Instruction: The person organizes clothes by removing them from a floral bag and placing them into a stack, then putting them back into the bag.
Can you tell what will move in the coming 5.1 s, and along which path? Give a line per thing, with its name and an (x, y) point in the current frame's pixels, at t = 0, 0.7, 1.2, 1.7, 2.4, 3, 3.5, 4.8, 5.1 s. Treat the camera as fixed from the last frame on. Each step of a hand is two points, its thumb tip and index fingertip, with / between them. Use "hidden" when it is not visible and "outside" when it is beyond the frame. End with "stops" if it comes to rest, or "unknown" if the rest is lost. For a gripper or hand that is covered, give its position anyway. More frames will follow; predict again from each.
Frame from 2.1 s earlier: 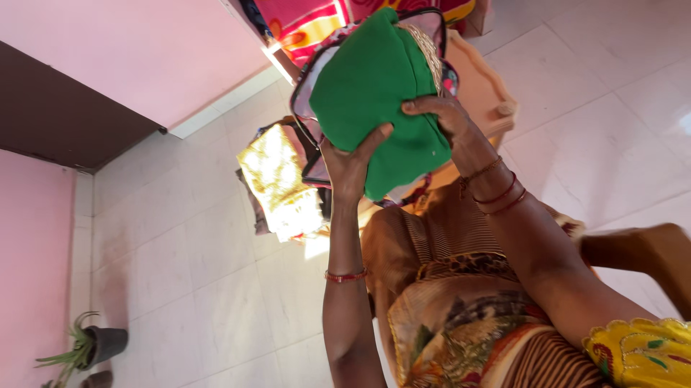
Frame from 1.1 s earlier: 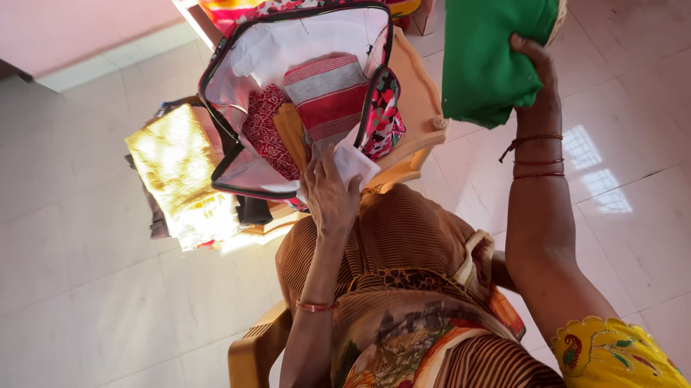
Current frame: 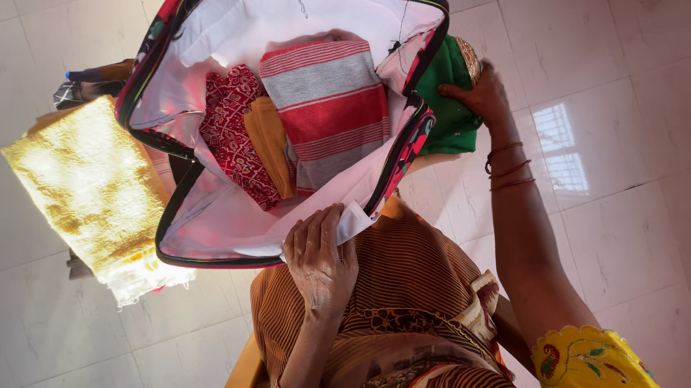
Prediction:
green cloth with gold trim: (445, 97) (463, 94) (470, 109) stops
red and grey striped cloth: (326, 108) (326, 108) (326, 108) (359, 106) (360, 98) (348, 114) (350, 117) (297, 132) (311, 178)
floral zip bag with white lining: (292, 129) (314, 126) (326, 127) stops
left hand: (346, 233)/(335, 206) (359, 238)/(347, 215) (334, 122)/(323, 113) (317, 94)/(307, 71) (353, 88)/(321, 94) (320, 109)/(296, 119) (347, 162)/(321, 174) (302, 128)/(289, 109) (321, 204)/(273, 163)
right hand: (443, 91)/(483, 60) (418, 109)/(427, 71) (466, 28)/(456, 30) (348, 173)/(352, 148) (356, 175)/(355, 164) (360, 167)/(357, 161) (352, 181)/(357, 184) (370, 187)/(350, 139) (386, 174)/(373, 149)

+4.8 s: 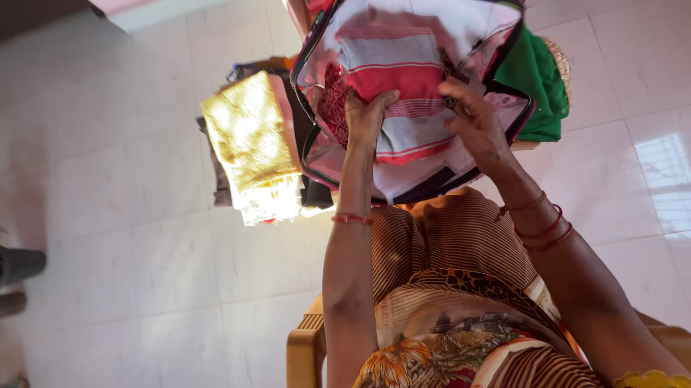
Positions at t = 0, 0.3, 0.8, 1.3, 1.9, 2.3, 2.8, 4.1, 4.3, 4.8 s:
red and grey striped cloth: (397, 88) (408, 108) (557, 80) (663, 76) (535, 81) (536, 78) (549, 83) (559, 117) stops
mustard yellow cloth: (383, 109) (383, 109) (383, 109) (383, 109) (383, 109) (383, 109) (383, 109) (416, 112) (412, 111) (412, 107)
floral zip bag with white lining: (408, 95) (408, 95) (408, 95) (397, 85) (405, 77) (402, 73) (416, 80) (430, 110) stops
left hand: (397, 93)/(389, 82) (417, 119)/(388, 92) (503, 85)/(492, 56) (473, 174)/(459, 143) (468, 162)/(462, 140) (464, 160)/(461, 138) (471, 170)/(463, 141) (408, 106)/(393, 107) (404, 118)/(382, 109) (422, 128)/(403, 112)
right hand: (448, 131)/(437, 93) (462, 122)/(452, 108) unknown

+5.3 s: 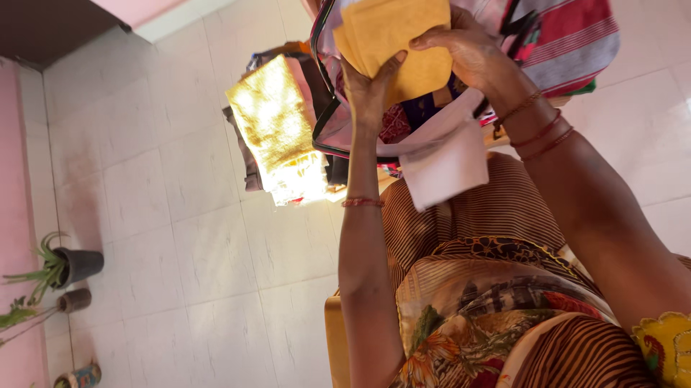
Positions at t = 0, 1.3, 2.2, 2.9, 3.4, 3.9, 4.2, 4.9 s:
mustard yellow cloth: (397, 45) (541, 18) (536, 34) stops
red and white patterned cloth: (394, 122) (394, 122) (394, 122) (366, 86) (367, 86) (360, 77) (360, 73) (357, 81)
floral zip bag with white lining: (421, 75) (400, 66) (412, 71) (422, 70) (425, 76) (425, 70) (424, 77) (424, 78)
left hand: (401, 56)/(372, 35) (444, 158)/(426, 143) (452, 158)/(432, 147) (337, 144)/(341, 134) (341, 147)/(345, 141) stops
right hand: (418, 44)/(411, 30) (549, 13)/(541, 3) outside (378, 95)/(383, 89) (367, 94)/(394, 88) (352, 101)/(365, 83) (352, 102)/(381, 78) (349, 96)/(351, 90)

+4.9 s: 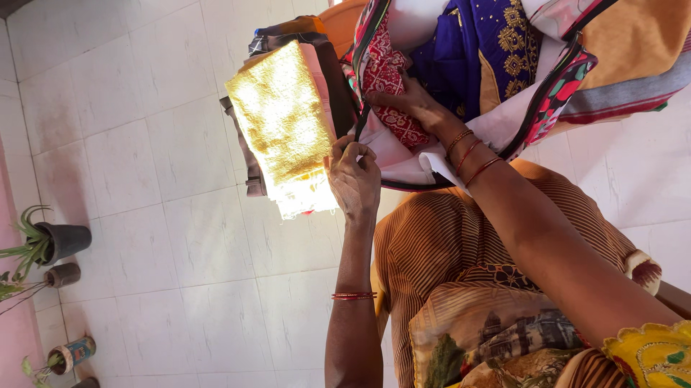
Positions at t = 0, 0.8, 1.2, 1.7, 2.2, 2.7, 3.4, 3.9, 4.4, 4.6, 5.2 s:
red and white patterned cloth: (389, 84) (469, 63) (324, 94) (263, 102) (281, 95) (285, 106) (287, 96) (283, 108) stops
blue cloth with gold embroidery: (477, 56) (477, 56) (477, 56) (477, 56) (477, 56) (477, 56) (477, 56) (477, 56) (471, 61) (476, 56) (463, 60)
floral zip bag with white lining: (466, 81) (446, 91) (477, 63) (477, 63) (477, 63) (477, 63) (477, 63) (477, 63) (463, 85) (471, 79) (476, 65)
left hand: (362, 159)/(368, 158) (345, 137)/(340, 133) (233, 158)/(266, 118) (247, 149)/(242, 125) (267, 133)/(248, 117) (258, 132)/(226, 126) (284, 136)/(268, 118) (398, 93)/(393, 82) (439, 84)/(421, 84) (422, 98)/(408, 106) (428, 92)/(412, 106)
right hand: (374, 97)/(376, 87) (486, 37)/(489, 4) (348, 87)/(334, 79) (277, 120)/(280, 92) (302, 99)/(310, 66) (301, 128)/(294, 85) (311, 137)/(307, 107) (476, 99)/(486, 82) (481, 161)/(485, 162) (491, 166)/(493, 164) (456, 89)/(500, 34)

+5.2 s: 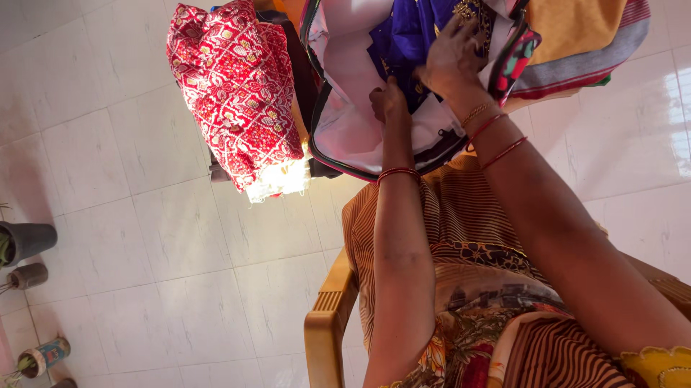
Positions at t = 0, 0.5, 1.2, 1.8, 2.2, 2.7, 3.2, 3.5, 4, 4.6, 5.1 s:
blue cloth with gold embroidery: (426, 43) (432, 39) (425, 34) (411, 47) (409, 50) (411, 49) (425, 52) (449, 31) outside outside outside
floral zip bag with white lining: (416, 70) (416, 70) (416, 70) (416, 70) (416, 70) (416, 70) (416, 70) (416, 70) (416, 70) (416, 70) (424, 29)
left hand: (394, 77)/(379, 92) (409, 48)/(393, 57) (424, 58)/(414, 67) (410, 73)/(360, 93) (403, 62)/(377, 57) (409, 63)/(377, 64) (405, 91)/(404, 83) (418, 105)/(390, 71) outside outside (475, 90)/(491, 61)
right hand: (419, 75)/(461, 16) (434, 72)/(441, 43) (429, 72)/(438, 57) (423, 29)/(463, 22) (460, 2)/(451, 33) (443, 8)/(450, 34) (450, 65)/(446, 29) (510, 60)/(497, 31) outside outside outside

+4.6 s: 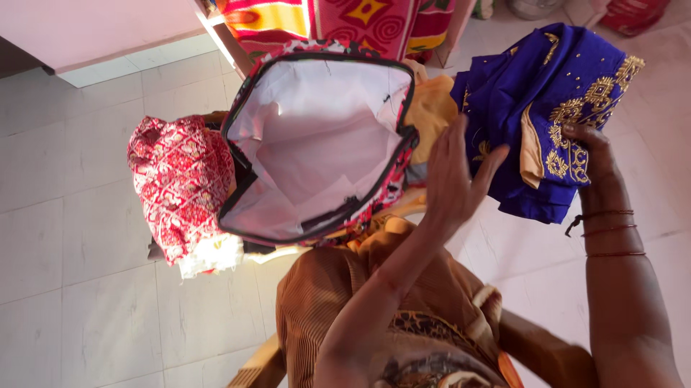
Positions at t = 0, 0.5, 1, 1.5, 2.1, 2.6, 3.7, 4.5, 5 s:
red and white patterned cloth: (181, 183) (181, 183) (181, 183) (181, 183) (181, 183) (181, 183) (208, 173) (202, 162) (202, 163)
blue cloth with gold embroidery: (540, 119) (472, 101) (450, 108) (453, 108) (449, 115) (447, 114) (460, 129) stops
floral zip bag with white lining: (318, 142) (325, 133) (329, 116) (329, 116) (329, 116) (330, 127) (350, 146) stops
left hand: (503, 150)/(462, 119) (371, 174)/(377, 155) (472, 142)/(477, 119) (476, 159)/(446, 102) (461, 165)/(453, 117) (351, 208)/(350, 191) (191, 214)/(188, 214) (213, 198)/(197, 217) (187, 200)/(198, 188)
right hand: (570, 129)/(556, 116) (496, 98)/(485, 94) (469, 109)/(459, 101) (457, 88)/(487, 51) (433, 80)/(455, 48) (435, 94)/(461, 57) (232, 235)/(225, 219) (216, 192)/(203, 176) (216, 189)/(181, 178)

